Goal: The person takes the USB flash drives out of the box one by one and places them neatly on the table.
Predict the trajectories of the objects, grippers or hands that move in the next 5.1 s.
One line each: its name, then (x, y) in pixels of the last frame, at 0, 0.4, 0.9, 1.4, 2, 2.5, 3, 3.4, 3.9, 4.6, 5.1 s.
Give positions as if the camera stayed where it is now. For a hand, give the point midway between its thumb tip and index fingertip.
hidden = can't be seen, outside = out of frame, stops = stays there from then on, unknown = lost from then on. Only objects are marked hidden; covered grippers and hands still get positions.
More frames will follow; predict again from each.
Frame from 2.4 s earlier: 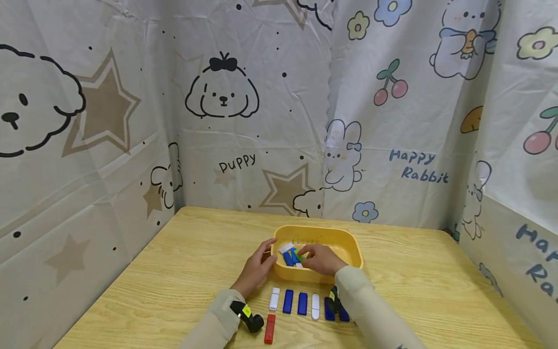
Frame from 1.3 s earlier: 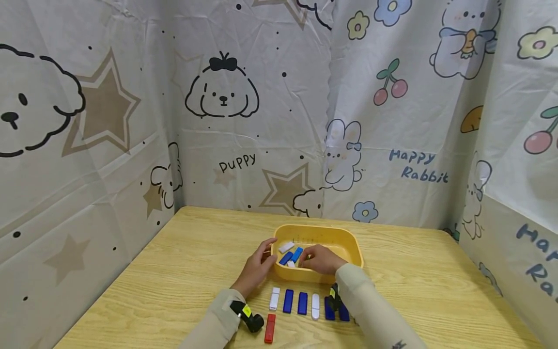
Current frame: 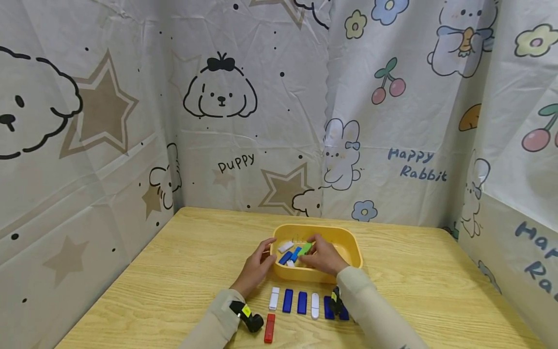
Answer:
green USB flash drive: (305, 249) (303, 246) (300, 251) (289, 302) (287, 328) (285, 330) stops
right hand: (297, 248) (295, 245) (291, 248) (280, 297) (277, 325) (273, 328) (275, 324) (286, 288) (293, 260) (290, 251) (287, 252)

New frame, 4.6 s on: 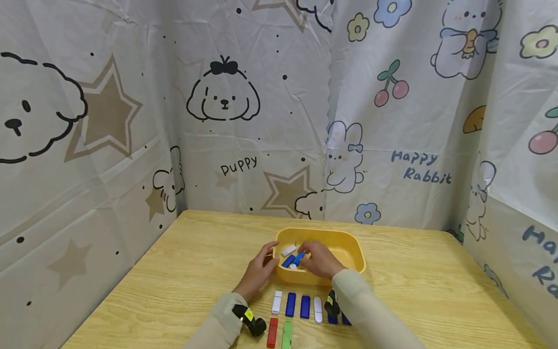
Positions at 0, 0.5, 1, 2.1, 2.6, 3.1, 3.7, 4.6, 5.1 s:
white USB flash drive: (293, 267) (293, 267) (293, 267) (293, 268) (296, 259) (303, 239) (312, 243) (305, 319) (305, 332)
right hand: (293, 254) (290, 255) (292, 260) (291, 266) (293, 262) (295, 237) (303, 242) (297, 315) (293, 330)

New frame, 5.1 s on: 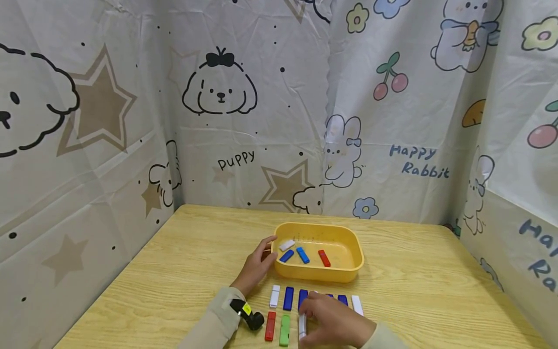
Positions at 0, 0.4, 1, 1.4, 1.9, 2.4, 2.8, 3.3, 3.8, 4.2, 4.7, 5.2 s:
right hand: (291, 324) (289, 327) (290, 326) (290, 324) (299, 274) (298, 258) (296, 250) (297, 249) (294, 250) (293, 252) (297, 254) (296, 245)

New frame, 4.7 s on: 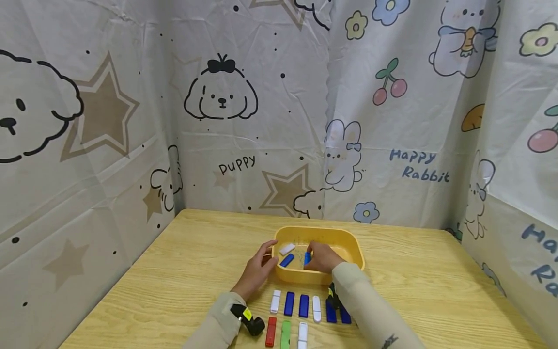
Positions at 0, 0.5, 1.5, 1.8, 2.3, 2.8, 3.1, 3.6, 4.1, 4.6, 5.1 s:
light blue USB flash drive: (307, 258) (305, 248) (321, 265) (324, 283) (322, 316) (322, 335) stops
right hand: (298, 258) (297, 249) (312, 265) (315, 282) (313, 316) (311, 334) (311, 334) (307, 332) (305, 331) (307, 318) (299, 278)

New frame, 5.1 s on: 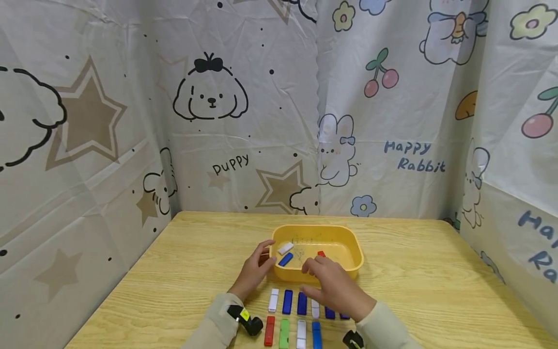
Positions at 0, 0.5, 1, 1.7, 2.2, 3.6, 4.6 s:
dark blue USB flash drive: (285, 259) (285, 259) (285, 259) (288, 258) hidden (296, 247) (307, 249)
right hand: (294, 277) (288, 257) (280, 256) (277, 259) (282, 261) (287, 243) (297, 247)

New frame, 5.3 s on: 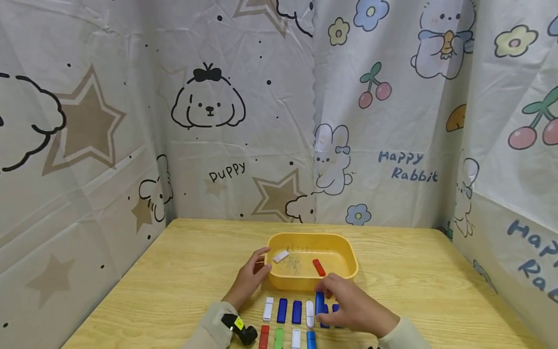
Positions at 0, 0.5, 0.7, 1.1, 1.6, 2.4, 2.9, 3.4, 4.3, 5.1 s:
dark blue USB flash drive: (320, 302) (326, 329) (327, 334) stops
right hand: (307, 300) (313, 328) (310, 335) (312, 342) (313, 344) (311, 342) (310, 328) (296, 281) (278, 260) (271, 263)

